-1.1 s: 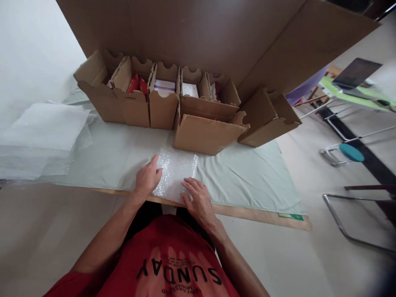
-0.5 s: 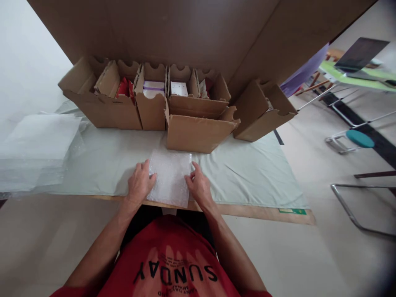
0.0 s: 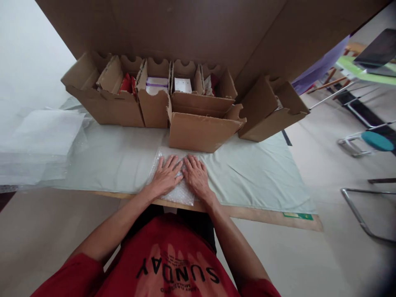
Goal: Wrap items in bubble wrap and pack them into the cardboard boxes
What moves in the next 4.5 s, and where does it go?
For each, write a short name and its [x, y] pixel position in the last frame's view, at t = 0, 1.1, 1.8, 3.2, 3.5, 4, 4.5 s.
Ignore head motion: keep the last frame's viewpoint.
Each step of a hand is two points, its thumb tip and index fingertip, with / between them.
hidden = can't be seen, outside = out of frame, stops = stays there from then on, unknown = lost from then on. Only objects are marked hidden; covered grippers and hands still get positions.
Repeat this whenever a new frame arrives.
bubble wrap sheet: [176, 180] [175, 173] [178, 174] [179, 173] [177, 172] [182, 170] [182, 174]
left hand: [181, 175]/[183, 162] [171, 202]/[176, 185] [160, 190]/[162, 189] [160, 169]/[158, 160] [188, 186]/[191, 175] [179, 186]/[184, 178] [170, 188]/[178, 186]
right hand: [184, 167]/[182, 158] [193, 201]/[182, 199] [194, 186]/[192, 189] [195, 175]/[200, 170] [195, 176]/[199, 170] [193, 177]/[195, 182] [203, 198]/[209, 181]

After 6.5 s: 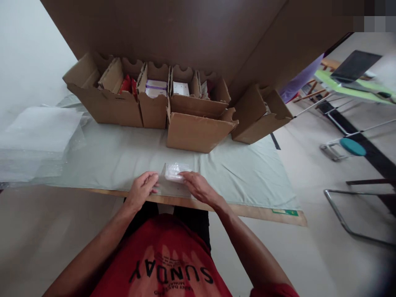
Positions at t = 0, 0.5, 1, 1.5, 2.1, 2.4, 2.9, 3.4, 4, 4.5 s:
bubble wrap sheet: [177, 173] [174, 188] [186, 184] [209, 166] [242, 108] [209, 108] [179, 123] [184, 114] stops
left hand: [159, 175]/[161, 175] [170, 184]/[166, 174] [186, 189]/[180, 166] [194, 168]/[197, 147] [191, 132]/[195, 136] [188, 134]/[195, 133] [181, 136]/[189, 130] [176, 136]/[177, 119] [168, 144]/[163, 129] [186, 137]/[180, 127]
right hand: [185, 180]/[176, 176] [181, 190]/[178, 192] [189, 180]/[188, 181] [218, 167]/[220, 168] [248, 107]/[251, 102] [220, 107]/[215, 105] [182, 122]/[176, 121] [197, 115]/[184, 115] [206, 98]/[196, 94] [213, 145]/[216, 135]

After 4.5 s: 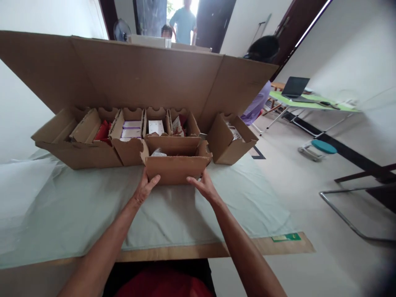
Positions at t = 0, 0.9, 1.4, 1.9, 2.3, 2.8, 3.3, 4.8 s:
bubble wrap sheet: [158, 153] [137, 158] [140, 161] [206, 179] [209, 175] [222, 157] [210, 136] [210, 128]
cardboard box with cracker packets: [176, 163] [167, 178] [173, 183] [221, 202] [220, 199] [226, 173] [214, 149] [206, 131]
left hand: [160, 176]/[156, 163] [127, 203]/[127, 178] [126, 208]/[125, 181] [187, 189]/[187, 173] [199, 222]/[191, 199] [209, 199]/[204, 181] [203, 168]/[198, 158] [198, 180]/[196, 168]
right hand: [189, 179]/[193, 166] [188, 200]/[193, 179] [187, 206]/[194, 187] [213, 249]/[231, 230] [222, 240]/[236, 223] [221, 209]/[231, 201] [216, 177]/[227, 166] [207, 153]/[202, 146]

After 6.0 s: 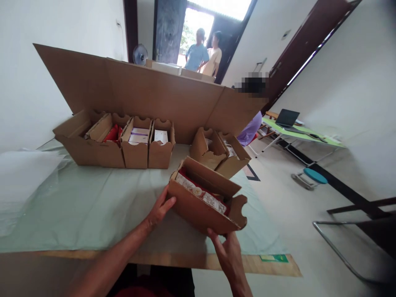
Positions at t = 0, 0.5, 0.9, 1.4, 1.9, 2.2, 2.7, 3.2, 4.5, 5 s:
cardboard box with red and white snack packets: [205, 198] [186, 166] stops
bubble wrap sheet: hidden hidden hidden outside outside [125, 206] [162, 217] [162, 219] [164, 211] [167, 214]
left hand: [174, 195]/[175, 180] [162, 181]/[159, 170] [85, 209]/[88, 198] [19, 187]/[20, 185] [23, 185]/[36, 179] [149, 221]/[156, 218] [149, 246]/[156, 225] [122, 222]/[140, 216] [142, 211]/[139, 215] [147, 211]/[139, 219]
right hand: [210, 226]/[215, 219] [200, 190]/[202, 185] [188, 207]/[188, 202] [186, 206]/[188, 203] [187, 206]/[188, 202] [185, 210]/[185, 205] [181, 218]/[178, 209] [186, 226]/[181, 218] [186, 222]/[188, 232] [189, 226]/[188, 233]

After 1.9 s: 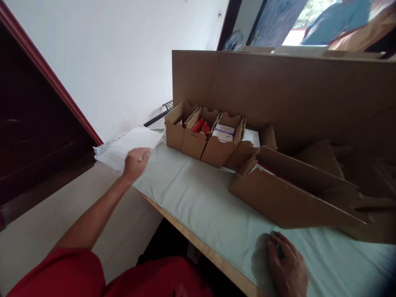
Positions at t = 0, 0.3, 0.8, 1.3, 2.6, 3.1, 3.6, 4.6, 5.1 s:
bubble wrap sheet: [131, 146] [201, 201] [233, 232] [232, 234] [235, 227] [238, 232] [240, 233] [231, 238] [231, 238]
left hand: [149, 154]/[152, 152] [224, 230]/[229, 230] [214, 251]/[225, 236] [191, 211]/[206, 215] [211, 212]/[206, 214] [215, 214]/[206, 217] [218, 223]/[219, 211] [215, 210]/[216, 198] [240, 236]/[247, 234]
right hand: [268, 239]/[266, 235] [268, 245]/[265, 237] [261, 250]/[253, 235] [267, 266]/[259, 250] [265, 260]/[264, 273] [268, 267]/[265, 274] [271, 272]/[270, 262] [258, 241]/[261, 231] [256, 243]/[264, 228]

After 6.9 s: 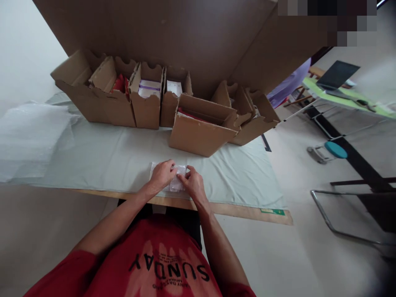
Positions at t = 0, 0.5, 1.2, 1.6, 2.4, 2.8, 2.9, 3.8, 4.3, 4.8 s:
cardboard box with red and white snack packets: [203, 128] [203, 128] [203, 128] [203, 128] [212, 124] [211, 126] [212, 126] [210, 125] [209, 121] [205, 130]
bubble wrap sheet: [173, 177] [172, 179] [170, 171] [185, 176] [247, 109] [236, 110] [232, 113] [205, 119] stops
left hand: [172, 167]/[174, 166] [161, 168]/[158, 165] [169, 169]/[165, 162] [178, 176]/[183, 169] [201, 134]/[200, 119] [197, 138]/[197, 131] [197, 137]/[197, 132] [197, 130]/[194, 124] [186, 114]/[185, 104] [189, 134]/[184, 125]
right hand: [180, 175]/[185, 167] [182, 175]/[187, 177] [169, 182]/[167, 171] [181, 181]/[181, 168] [250, 108]/[253, 103] [241, 110]/[241, 105] [236, 112]/[234, 107] [210, 118]/[216, 119] [242, 112]/[235, 118] [215, 144]/[218, 140]

